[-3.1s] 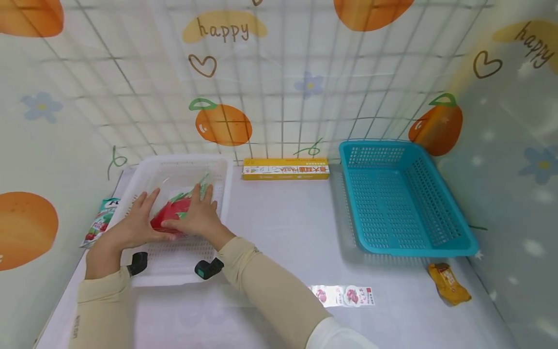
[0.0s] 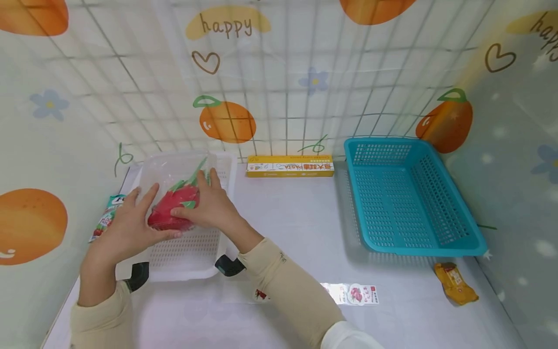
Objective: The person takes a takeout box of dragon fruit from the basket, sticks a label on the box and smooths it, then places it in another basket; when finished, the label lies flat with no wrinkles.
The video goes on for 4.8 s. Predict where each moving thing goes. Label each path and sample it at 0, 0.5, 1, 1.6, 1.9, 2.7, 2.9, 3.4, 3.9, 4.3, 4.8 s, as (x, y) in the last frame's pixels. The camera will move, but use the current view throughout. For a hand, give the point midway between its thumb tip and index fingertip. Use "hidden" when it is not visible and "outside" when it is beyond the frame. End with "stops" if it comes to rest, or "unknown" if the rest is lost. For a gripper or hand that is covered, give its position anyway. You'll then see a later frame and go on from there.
clear takeout box of dragon fruit: (178, 193) (188, 191) (201, 190) (224, 192) (233, 192) (261, 194) (268, 195) (282, 196) (286, 199) stops
left hand: (168, 208) (180, 207) (194, 208) (215, 211) (226, 211) (253, 214) (259, 214) (275, 215) (280, 218) stops
right hand: (185, 190) (198, 188) (213, 187) (236, 190) (247, 191) (275, 193) (281, 193) (295, 195) (299, 199) stops

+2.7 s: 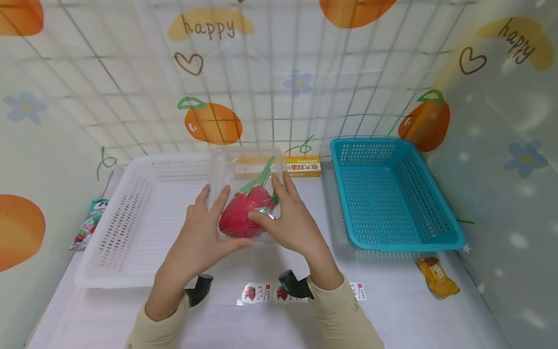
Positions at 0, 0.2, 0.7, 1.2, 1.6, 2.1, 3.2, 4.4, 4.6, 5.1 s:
clear takeout box of dragon fruit: (247, 195) (253, 196) (267, 197) (272, 199) (274, 202) (275, 201) (276, 204) stops
left hand: (239, 215) (245, 215) (261, 215) (266, 219) (267, 221) stops
right hand: (260, 193) (266, 193) (280, 195) (285, 199) stops

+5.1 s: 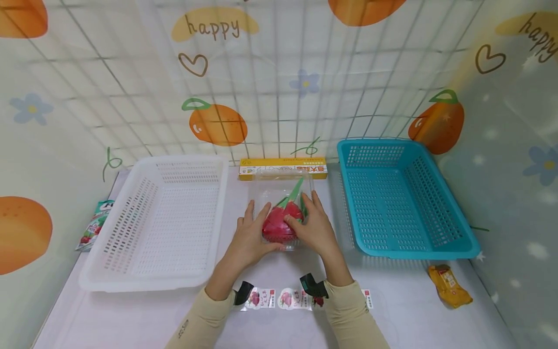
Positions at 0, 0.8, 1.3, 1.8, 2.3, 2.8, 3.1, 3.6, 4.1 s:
left hand: (276, 225) (275, 224) (274, 224) (268, 224) (262, 242) (253, 261) (252, 271) (250, 285) (246, 296)
right hand: (293, 205) (293, 204) (293, 204) (297, 207) (311, 219) (318, 244) (317, 260) (321, 289) (325, 293)

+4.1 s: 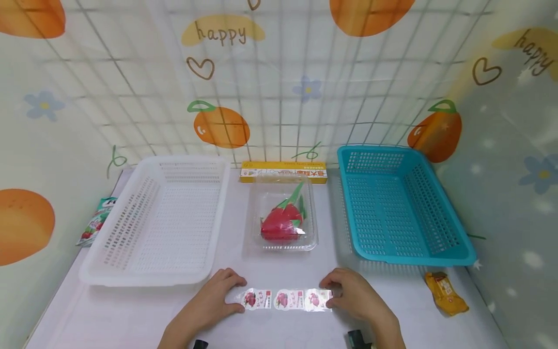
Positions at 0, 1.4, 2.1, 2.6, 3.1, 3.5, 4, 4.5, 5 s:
white strip of fruit labels: (295, 300) (291, 294) (296, 274) (292, 269) (285, 264) (279, 260) (282, 261) (286, 262) (286, 261)
dragon fruit label sticker: (257, 299) (271, 286) (280, 257) (287, 238) (286, 231) (281, 229) (284, 231) (287, 235) (290, 237)
left hand: (244, 296) (250, 279) (258, 236) (273, 214) (282, 203) (276, 201) (278, 204) (281, 208) (285, 210)
right hand: (322, 296) (326, 301) (321, 302) (297, 307) (278, 302) (286, 284) (298, 235) (287, 223) (289, 224)

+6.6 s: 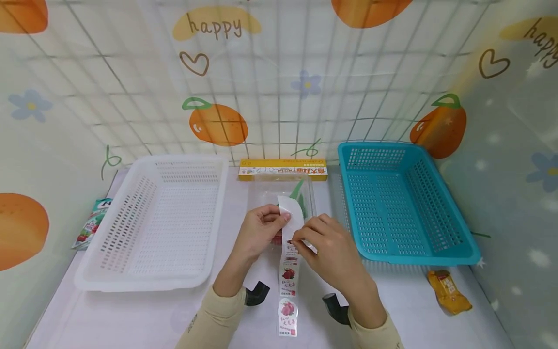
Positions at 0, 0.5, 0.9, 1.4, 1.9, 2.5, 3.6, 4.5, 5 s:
white strip of fruit labels: (289, 262) (289, 269) (287, 272) (280, 274) (279, 281) (276, 263) (272, 259) (271, 264) (271, 264)
dragon fruit label sticker: (293, 248) (294, 259) (294, 260) (307, 263) (306, 258) (306, 254) (305, 251) stops
left hand: (288, 218) (291, 223) (290, 225) (298, 238) (302, 264) (263, 215) (264, 230) (254, 227) (294, 243)
right hand: (293, 241) (295, 247) (300, 251) (308, 250) (308, 244) (307, 241) (306, 239) stops

